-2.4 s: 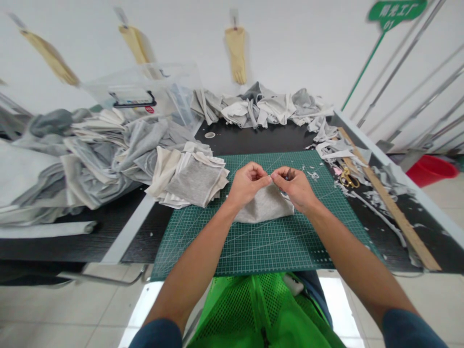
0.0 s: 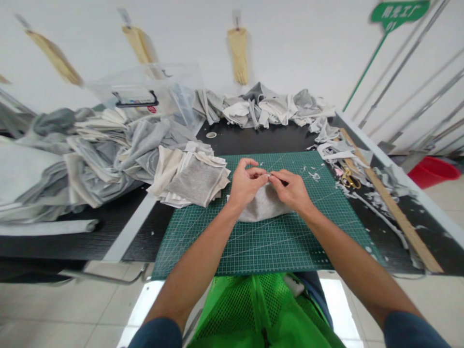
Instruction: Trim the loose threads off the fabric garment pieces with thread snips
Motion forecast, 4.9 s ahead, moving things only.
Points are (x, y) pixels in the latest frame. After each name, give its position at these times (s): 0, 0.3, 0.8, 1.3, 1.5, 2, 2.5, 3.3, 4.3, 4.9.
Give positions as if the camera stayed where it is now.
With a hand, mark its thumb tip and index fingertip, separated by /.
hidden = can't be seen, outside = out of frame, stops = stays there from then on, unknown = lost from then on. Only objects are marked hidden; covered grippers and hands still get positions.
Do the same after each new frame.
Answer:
light gray fabric piece: (263, 203) (264, 202) (253, 192) (253, 193) (255, 198) (251, 186) (256, 193) (253, 212) stops
blue thread snips: (280, 180) (281, 176) (280, 182) (284, 178) (281, 179) (283, 180) (301, 167) (283, 171) stops
left hand: (270, 177)/(256, 166) (269, 176)/(256, 164) (247, 165)/(242, 159) (240, 175)/(247, 156) (263, 183)/(270, 169) (250, 166)/(242, 172) (252, 175)/(247, 165) (270, 180)/(266, 184) (272, 177)/(270, 180) (274, 181)/(269, 181)
right hand: (270, 178)/(265, 183) (274, 173)/(269, 175) (268, 190)/(270, 187) (270, 181)/(271, 180) (270, 183)/(268, 181) (273, 188)/(272, 184) (288, 165)/(288, 169) (273, 176)/(274, 173) (275, 175)/(275, 171) (271, 178)/(275, 173)

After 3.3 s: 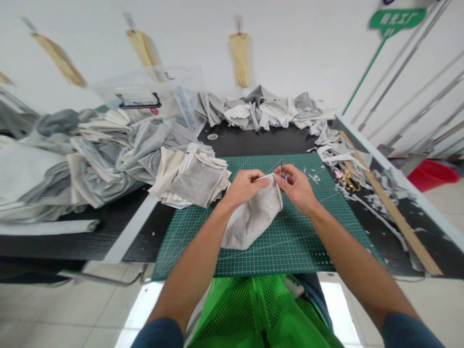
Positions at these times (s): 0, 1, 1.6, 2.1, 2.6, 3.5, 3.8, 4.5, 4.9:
left hand: (270, 182)/(267, 186) (272, 178)/(271, 181) (274, 183)/(270, 182) (273, 182)/(272, 183) (272, 179)/(271, 180) (271, 178)/(271, 176) (271, 179)/(272, 177) (271, 178)/(270, 178) (271, 181)/(270, 181)

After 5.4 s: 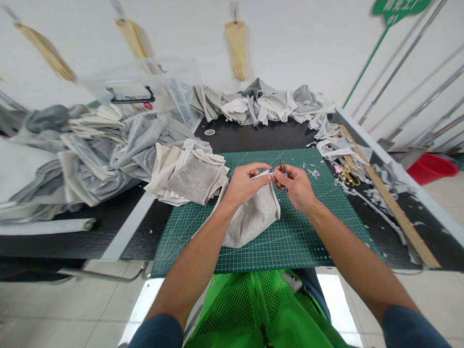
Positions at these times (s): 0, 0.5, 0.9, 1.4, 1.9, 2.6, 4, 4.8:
light gray fabric piece: (253, 212) (251, 211) (251, 210) (251, 211) (252, 211) (252, 211) (252, 211) (260, 199)
blue thread snips: (282, 170) (283, 174) (279, 176) (279, 177) (278, 176) (282, 168) (287, 173) (294, 168)
left hand: (273, 177)/(271, 172) (268, 172)/(266, 174) (267, 174)/(267, 173) (268, 174)/(268, 173) (268, 174)/(268, 173) (268, 174)/(268, 173) (268, 173)/(267, 173) (247, 193)/(245, 191)
right hand: (274, 172)/(275, 177) (273, 175)/(272, 170) (270, 178)/(268, 171) (269, 179)/(268, 172) (270, 178)/(267, 173) (278, 170)/(273, 171) (273, 175)/(274, 172) (282, 165)/(283, 169)

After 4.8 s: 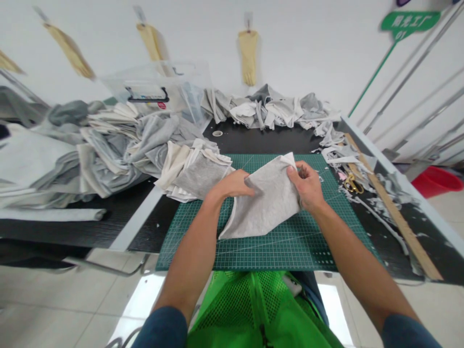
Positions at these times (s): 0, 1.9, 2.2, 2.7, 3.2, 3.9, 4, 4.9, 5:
light gray fabric piece: (265, 200) (224, 175) (207, 175) (189, 174) hidden hidden hidden hidden hidden
blue thread snips: (300, 172) hidden (230, 169) (211, 173) (198, 171) (180, 167) (183, 166) (262, 162) (262, 163)
stack of gray and cream fabric pieces: (195, 171) (195, 171) (195, 171) (201, 167) (173, 162) (170, 159) (171, 160) (164, 175) (164, 175)
left hand: (253, 193)/(250, 191) (216, 163)/(217, 143) (192, 163)/(182, 149) (191, 178)/(172, 161) (151, 174)/(138, 153) (157, 167)/(142, 150) (167, 163)/(152, 146) (255, 154)/(251, 145) (257, 152)/(253, 144)

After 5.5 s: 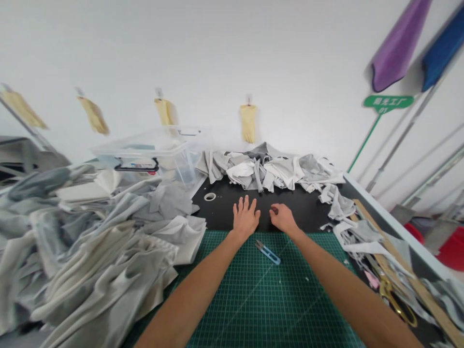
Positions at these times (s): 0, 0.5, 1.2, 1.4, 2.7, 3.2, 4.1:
blue thread snips: (268, 253) (268, 253) (268, 253) (268, 253) (268, 253) (268, 253) (277, 287)
bunch of crumpled white and gray fabric: (261, 172) (261, 172) (258, 174) (256, 179) (265, 233) (264, 242) (264, 242)
long gray fabric strip: hidden hidden hidden hidden (257, 230) (255, 230) (251, 266)
left hand: (258, 212)/(256, 200) (259, 185)/(251, 173) (257, 187)/(258, 185) (255, 193)/(257, 192) (250, 255)/(256, 244) (253, 278)/(258, 266) (247, 300)/(256, 293)
right hand: (271, 212)/(270, 208) (272, 181)/(282, 170) (270, 186)/(269, 180) (270, 192)/(269, 186) (281, 270)/(277, 265) (283, 301)/(280, 285) (276, 331)/(275, 314)

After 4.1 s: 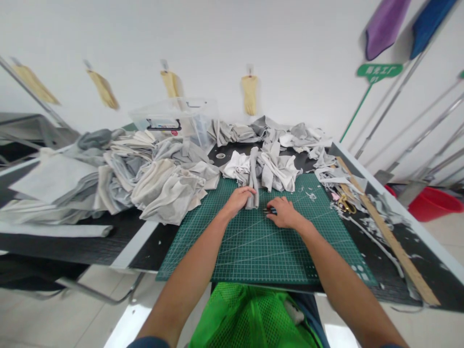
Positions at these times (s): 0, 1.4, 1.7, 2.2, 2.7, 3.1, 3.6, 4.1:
blue thread snips: (270, 211) (282, 203) (272, 204) (275, 198) (276, 207) (280, 196) stops
long gray fabric strip: (253, 180) (261, 189) (261, 201) (267, 208) (261, 233) (265, 254) (261, 259) (254, 261)
left hand: (251, 196)/(256, 194) (250, 203)/(250, 194) (257, 199)/(253, 188) (262, 207)/(264, 197) (259, 200)/(258, 193) (274, 209)/(271, 205) (256, 201)/(258, 191) (261, 197)/(255, 194)
right hand: (268, 214)/(268, 209) (276, 199)/(275, 195) (269, 212)/(267, 209) (263, 200)/(268, 198) (262, 202)/(264, 205) (265, 196)/(270, 197) (267, 197)/(269, 193) (268, 194)/(273, 198)

